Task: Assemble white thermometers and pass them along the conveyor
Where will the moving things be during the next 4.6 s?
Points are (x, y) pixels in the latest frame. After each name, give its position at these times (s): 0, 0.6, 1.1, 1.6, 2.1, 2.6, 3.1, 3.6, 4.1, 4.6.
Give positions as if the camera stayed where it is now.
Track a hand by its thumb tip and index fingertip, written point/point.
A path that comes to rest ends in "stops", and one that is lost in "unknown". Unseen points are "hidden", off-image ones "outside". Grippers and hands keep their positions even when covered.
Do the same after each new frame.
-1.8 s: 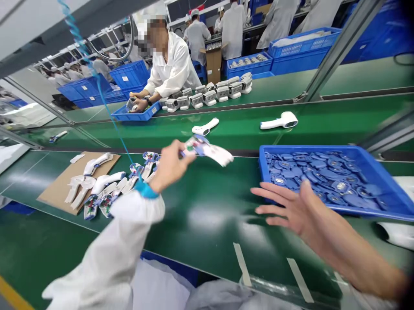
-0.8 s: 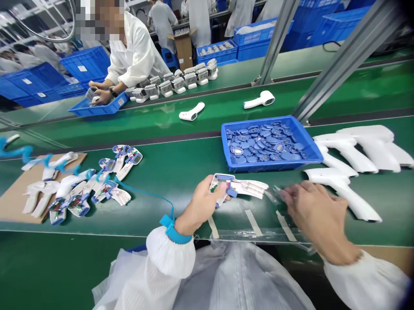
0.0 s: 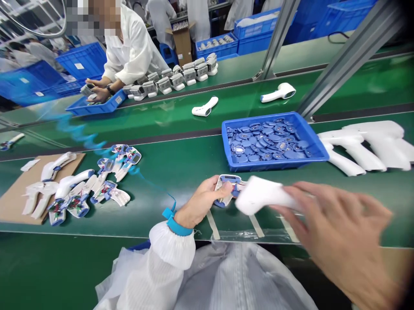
thermometer body with circuit board: (230, 189) (245, 200) (226, 198) (226, 195) (229, 197) (204, 186) (202, 176) (216, 178) (222, 187) (212, 195)
white thermometer cover shell: (267, 195) (242, 197) (229, 197) (219, 196) (222, 196) (200, 186) (199, 175) (213, 178) (219, 185) (210, 196)
blue oval battery cap: hidden hidden hidden hidden hidden hidden hidden (228, 166) (232, 185) (236, 208)
left hand: (236, 183)/(238, 185) (246, 206)/(243, 194) (229, 203)/(231, 196) (234, 200)/(226, 190) (238, 204)/(228, 197) (202, 191)/(197, 177) (207, 181)/(204, 177) (224, 180)/(222, 176) (219, 184)/(217, 185) (202, 177)/(202, 187)
right hand: (270, 206)/(267, 190) (247, 204)/(243, 200) (211, 168)/(228, 190) (222, 159)/(230, 184) (229, 164)/(229, 187) (241, 151)/(240, 148) (240, 148)/(240, 147) (231, 167)/(225, 164) (228, 185)/(227, 182) (220, 191)/(218, 206)

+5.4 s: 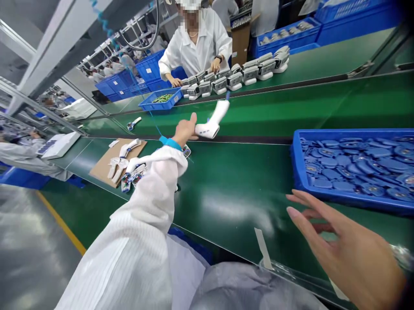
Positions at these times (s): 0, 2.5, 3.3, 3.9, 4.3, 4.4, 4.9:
thermometer body with circuit board: (212, 123) (293, 117) stops
white thermometer cover shell: (212, 123) (293, 117) stops
blue oval battery cap: (228, 96) (287, 114) stops
thermometer body with circuit board: hidden (327, 232) (269, 216) (277, 212) (284, 225) (293, 235) (299, 239)
white thermometer cover shell: outside outside (320, 212) (281, 202) (292, 221) (300, 232) (302, 240)
left hand: (200, 123)/(195, 134) (318, 208)/(305, 222) (259, 191)/(272, 214) (269, 201)/(261, 197) (280, 221)/(272, 206) (290, 234)/(281, 208) (277, 229)/(274, 200)
right hand: (296, 215)/(295, 198) outside (332, 235)/(336, 225) (325, 227)/(330, 219) (363, 229)/(342, 218) (329, 221)/(310, 233) (296, 239)/(289, 246)

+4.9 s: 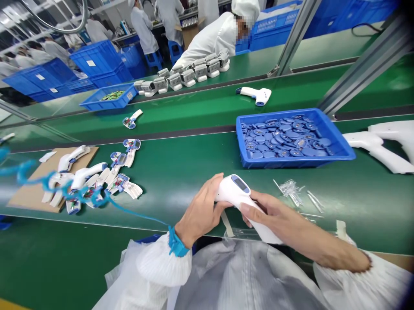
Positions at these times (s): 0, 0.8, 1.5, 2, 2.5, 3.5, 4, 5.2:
thermometer body with circuit board: (245, 203) (232, 187) (246, 195) (243, 185) (249, 219) (236, 186) (231, 186) (208, 183)
white thermometer cover shell: (245, 203) (228, 185) (242, 195) (239, 185) (247, 220) (235, 187) (229, 185) (208, 182)
left hand: (230, 202)/(225, 178) (239, 196)/(230, 190) (235, 200)/(232, 190) (247, 202)/(233, 193) (224, 220)/(224, 197) (240, 201)/(233, 192) (220, 192)/(211, 192) (218, 175)/(212, 177)
right hand: (240, 204)/(240, 213) (228, 153)/(231, 179) (227, 161)/(236, 188) (247, 177)/(241, 195) (247, 217)/(237, 213) (231, 164)/(241, 192) (209, 136)/(217, 154) (255, 134)/(255, 135)

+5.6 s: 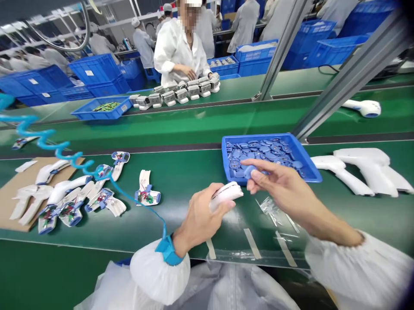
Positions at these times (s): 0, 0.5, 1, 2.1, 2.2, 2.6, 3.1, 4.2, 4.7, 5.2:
thermometer body with circuit board: (224, 196) (223, 193) (224, 214) (152, 130) (167, 126) stops
white thermometer cover shell: (224, 196) (223, 193) (224, 214) (152, 130) (167, 126) stops
blue oval battery cap: (250, 172) (237, 185) hidden (132, 117) (209, 125) stops
thermometer body with circuit board: (147, 191) (147, 191) (147, 191) (147, 191) (147, 195) (181, 199) (233, 216) (222, 210) (231, 219) (228, 223)
white thermometer cover shell: (343, 173) (343, 173) (343, 173) (343, 173) (343, 173) (343, 173) (343, 173) (254, 214) (230, 217) (227, 222)
left hand: (232, 201)/(228, 195) (235, 200)/(232, 192) (211, 189)/(208, 205) (127, 124)/(131, 134) unknown
right hand: (248, 168)/(240, 161) (236, 192)/(232, 184) (226, 214)/(223, 210) (163, 179)/(149, 179) (151, 184)/(143, 184) (188, 206)/(190, 197) (258, 210)/(261, 216) (270, 226)/(268, 212) (230, 231)/(237, 233) (236, 237)/(235, 236)

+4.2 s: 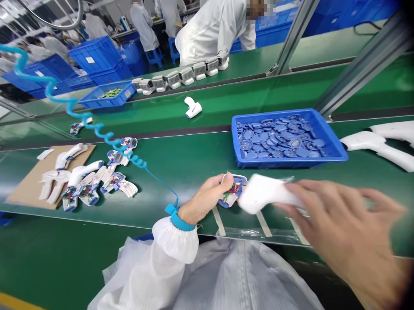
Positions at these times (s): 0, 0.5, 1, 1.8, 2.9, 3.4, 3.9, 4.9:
thermometer body with circuit board: (233, 189) (241, 198) (238, 202) hidden (222, 178) (205, 178) (217, 170) (225, 167)
white thermometer cover shell: (267, 193) (236, 196) (232, 201) hidden (209, 175) (200, 177) (213, 168) (220, 165)
blue oval battery cap: hidden hidden hidden hidden hidden hidden (248, 135) (241, 155)
left hand: (237, 174)/(246, 185) (247, 204)/(238, 186) (240, 209)/(232, 190) (223, 195)/(222, 183) (231, 189)/(224, 181) (203, 185)/(199, 172) (224, 173)/(220, 170) (233, 169)/(234, 161)
right hand: (284, 205)/(283, 191) (240, 209)/(248, 211) (247, 214)/(246, 214) (219, 161)/(230, 188) (214, 159)/(221, 177) (248, 145)/(245, 144) (251, 139)/(251, 142) (238, 162)/(227, 155)

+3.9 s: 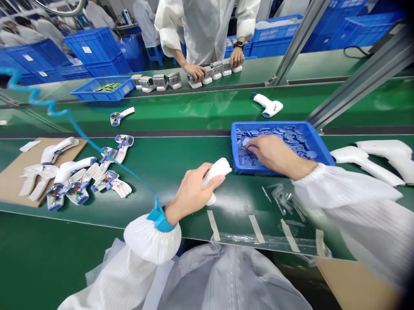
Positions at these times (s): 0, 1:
thermometer body with circuit board: (215, 176) (226, 173)
white thermometer cover shell: (215, 176) (226, 173)
blue oval battery cap: (247, 142) (242, 164)
left hand: (223, 179)/(219, 176) (233, 176)/(234, 168)
right hand: (250, 147)/(250, 149) (239, 170)/(228, 162)

